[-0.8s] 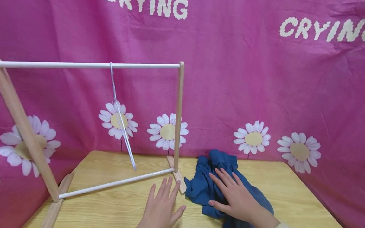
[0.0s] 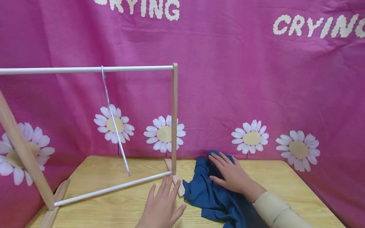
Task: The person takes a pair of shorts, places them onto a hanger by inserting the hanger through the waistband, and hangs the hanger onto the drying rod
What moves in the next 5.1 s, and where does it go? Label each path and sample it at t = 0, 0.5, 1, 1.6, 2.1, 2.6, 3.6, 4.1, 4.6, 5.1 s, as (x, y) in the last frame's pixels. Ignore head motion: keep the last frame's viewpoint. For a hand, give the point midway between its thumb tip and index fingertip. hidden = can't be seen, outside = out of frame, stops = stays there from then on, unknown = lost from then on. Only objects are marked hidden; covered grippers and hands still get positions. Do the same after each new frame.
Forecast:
dark blue drawstring shorts: (220, 191) (219, 191) (219, 191) (227, 184) (209, 188) (197, 216) (196, 213) (188, 211) (195, 221) (199, 220)
left hand: (185, 189) (179, 196) (177, 199) (179, 199) (174, 198) (165, 192) (168, 210) (166, 189) (187, 187) (194, 191)
right hand: (211, 164) (214, 170) (221, 171) (224, 144) (213, 143) (201, 183) (207, 185) (206, 189) (190, 186) (194, 185)

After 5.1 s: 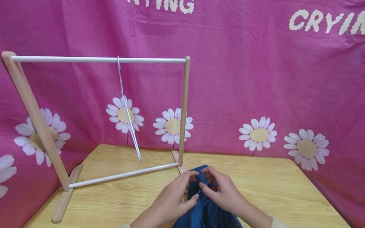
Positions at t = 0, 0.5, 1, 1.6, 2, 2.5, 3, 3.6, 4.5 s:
dark blue drawstring shorts: (204, 209) (206, 209) (205, 207) (204, 205) (205, 201) (204, 203) (205, 204) (208, 203) (205, 205)
left hand: (201, 182) (201, 180) (203, 177) (201, 180) (201, 176) (205, 175) (203, 180) stops
right hand: (200, 176) (203, 177) (203, 177) (204, 175) (209, 172) (206, 174) (205, 176) (211, 176) (204, 178)

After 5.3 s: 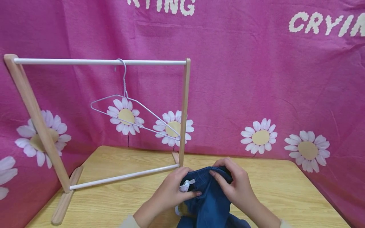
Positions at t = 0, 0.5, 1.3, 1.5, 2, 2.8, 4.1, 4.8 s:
dark blue drawstring shorts: (211, 203) (209, 199) (199, 190) (200, 194) (201, 202) (202, 208) (206, 197) (204, 195)
left hand: (200, 181) (191, 170) (190, 161) (190, 163) (199, 176) (199, 185) (183, 172) (190, 166)
right hand: (213, 168) (217, 165) (221, 163) (220, 164) (216, 168) (211, 179) (232, 160) (221, 159)

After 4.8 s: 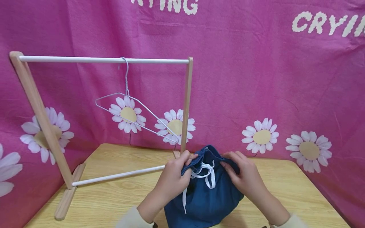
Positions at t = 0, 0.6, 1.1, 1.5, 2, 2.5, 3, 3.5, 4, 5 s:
dark blue drawstring shorts: (205, 193) (202, 201) (200, 205) (199, 205) (200, 204) (202, 206) (210, 187) (210, 181) (207, 185) (205, 206)
left hand: (191, 164) (207, 165) (203, 163) (201, 155) (207, 166) (207, 164) (212, 181) (206, 184) unknown
right hand: (222, 159) (218, 166) (207, 176) (204, 176) (209, 166) (207, 170) (221, 149) (231, 142) (213, 150) (197, 178)

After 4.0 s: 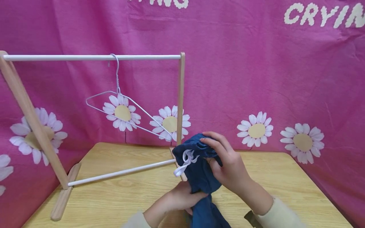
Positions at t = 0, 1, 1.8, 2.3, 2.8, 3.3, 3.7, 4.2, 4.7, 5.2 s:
dark blue drawstring shorts: (201, 181) (200, 201) (204, 194) (205, 187) (205, 187) (200, 189) (199, 189) (197, 189) (197, 192) (198, 198)
right hand: (206, 146) (192, 174) (223, 159) (228, 151) (227, 151) (232, 154) (232, 153) (228, 155) (236, 156) (236, 173)

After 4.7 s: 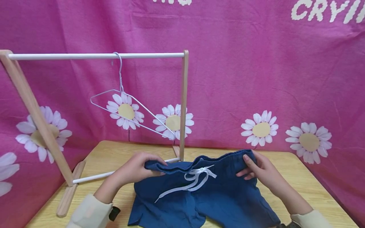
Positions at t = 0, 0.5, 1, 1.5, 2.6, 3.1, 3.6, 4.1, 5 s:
dark blue drawstring shorts: (201, 191) (201, 197) (199, 198) (199, 200) (191, 195) stops
left hand: (167, 165) (165, 166) (164, 169) (147, 191) (157, 156) (129, 109) (128, 89) (128, 88) (133, 91)
right hand: (240, 156) (240, 172) (232, 169) (234, 175) (222, 168) (221, 171) (221, 174) (221, 175) (221, 177)

